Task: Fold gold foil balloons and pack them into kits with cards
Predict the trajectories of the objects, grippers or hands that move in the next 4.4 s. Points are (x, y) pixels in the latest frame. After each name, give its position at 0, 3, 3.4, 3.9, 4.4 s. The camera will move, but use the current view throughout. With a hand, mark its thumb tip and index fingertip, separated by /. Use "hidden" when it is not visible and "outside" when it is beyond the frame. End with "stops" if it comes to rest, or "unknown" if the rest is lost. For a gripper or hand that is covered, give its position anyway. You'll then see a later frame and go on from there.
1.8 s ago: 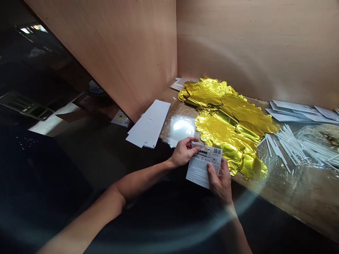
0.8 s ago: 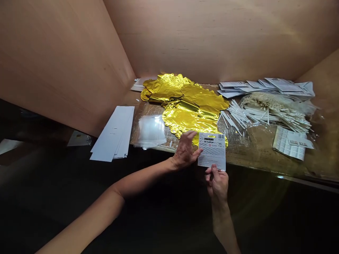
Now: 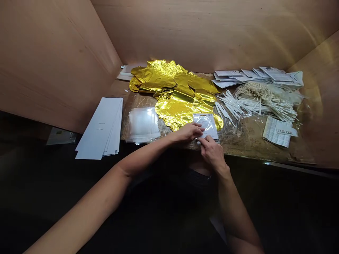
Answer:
bagged balloon kit with white card: (205, 127) (264, 74) stops
gold foil balloon: (188, 113) (207, 120) (208, 134) (209, 134) (201, 133)
left hand: (201, 137)/(203, 139) (199, 139)/(197, 139) (193, 149)/(193, 148) (201, 139)/(200, 132) (190, 135)/(192, 132)
right hand: (203, 145)/(198, 143) (228, 123)/(234, 115) (203, 154)/(199, 150) (211, 135)/(211, 140) (203, 140)/(203, 144)

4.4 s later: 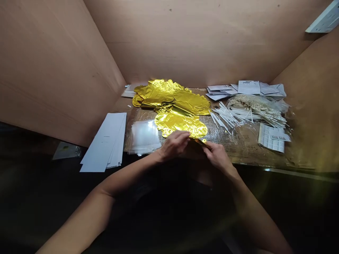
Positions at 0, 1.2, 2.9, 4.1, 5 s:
gold foil balloon: (197, 141) (186, 163) hidden hidden hidden
white printed folding card: (105, 141) (105, 141) (95, 139) (179, 148) (177, 142)
left hand: (189, 143)/(191, 141) (182, 156)/(185, 157) (81, 141)/(80, 151) (177, 139)/(175, 138) (175, 135)/(176, 133)
right hand: (202, 148)/(202, 152) (188, 146)/(188, 147) unknown

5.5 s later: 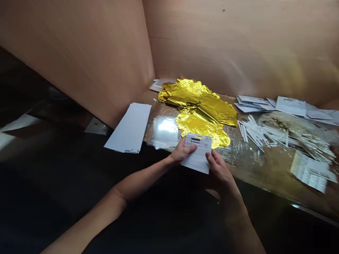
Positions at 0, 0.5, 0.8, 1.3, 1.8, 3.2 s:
white printed folding card: (197, 152) (200, 160) (199, 160) (179, 180) (190, 169) (207, 162)
clear plastic bag: hidden (166, 133) (165, 132) (178, 150) (183, 154) (207, 163)
left hand: (200, 146)/(198, 141) (162, 136)/(155, 131) (159, 134)/(153, 131) (179, 127)/(174, 129) (181, 133)/(187, 137) (209, 158)/(208, 155)
right hand: (208, 152)/(203, 152) (206, 159)/(204, 157) (205, 159)/(203, 156) (187, 170)/(180, 166) (196, 165)/(192, 163) (208, 171)/(208, 173)

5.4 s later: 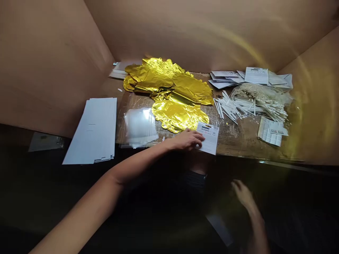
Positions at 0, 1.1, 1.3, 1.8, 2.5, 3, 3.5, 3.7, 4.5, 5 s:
white printed folding card: (207, 138) (285, 61) (257, 72) stops
clear plastic bag: (207, 139) (285, 61) (257, 72) stops
gold foil balloon: (179, 114) (184, 116) (186, 116) (181, 90) (186, 87) (194, 81) (187, 132) (188, 127) (181, 138) (176, 164)
left hand: (196, 144)/(200, 147) (172, 118)/(172, 116) (174, 116)/(171, 117) (174, 83)/(172, 75) (179, 91)/(178, 84) (191, 83)/(194, 82) (181, 147)/(181, 147) (181, 136)/(182, 128) (179, 139)/(178, 136) (173, 147)/(175, 146)
right hand: (236, 174)/(233, 178) (259, 83)/(261, 87) (203, 109)/(203, 110) (192, 93)/(195, 102) (191, 86)/(196, 87) (200, 84)/(198, 86) (195, 147)/(189, 146) (194, 131)/(193, 134) (184, 138)/(180, 137) (182, 144)/(184, 145)

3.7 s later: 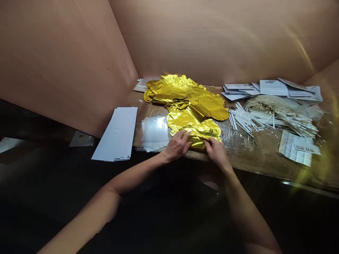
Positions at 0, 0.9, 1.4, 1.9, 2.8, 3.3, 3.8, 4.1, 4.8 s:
gold foil balloon: (198, 138) (193, 147) (188, 171) (186, 153) (175, 154) (168, 155) hidden hidden hidden
white printed folding card: (117, 133) (117, 133) (117, 133) (117, 133) (117, 133) (161, 136) (192, 168) (191, 155) (187, 146)
left hand: (191, 146)/(192, 139) (189, 148)/(188, 146) (182, 156)/(185, 155) (183, 157)/(184, 147) (104, 140)/(99, 139) (149, 143)/(162, 144) (182, 155)/(178, 158) (189, 141)/(185, 142) unknown
right hand: (205, 143)/(203, 145) (193, 148)/(190, 147) (192, 154)/(193, 155) (187, 153)/(186, 148) unknown

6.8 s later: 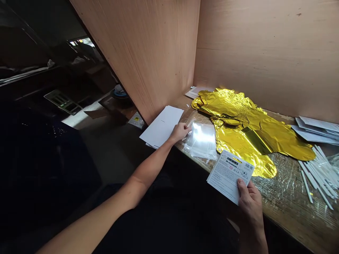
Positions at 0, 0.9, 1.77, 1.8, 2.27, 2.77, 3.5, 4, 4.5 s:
white printed folding card: (230, 176) (221, 206) (231, 197) (230, 196) (242, 188) (272, 204) (278, 186) (276, 183) (262, 190)
clear plastic bag: (201, 138) (220, 171) (231, 198) (231, 198) (243, 190) (274, 207) (279, 189) (276, 186) (263, 192)
left hand: (190, 129)/(187, 131) (232, 154)/(223, 156) (232, 183)/(225, 175) (233, 184)/(227, 175) (248, 191)/(244, 187) (263, 215)/(266, 210) (270, 204)/(265, 198) (264, 192)/(262, 193) (245, 193)/(249, 198)
right hand: (238, 178)/(234, 172) (237, 197)/(229, 191) (240, 198)/(236, 201) (239, 198)/(235, 200) (241, 206)/(236, 210) (275, 222)/(264, 231) (281, 221)/(274, 223) (264, 208)/(254, 200) unknown

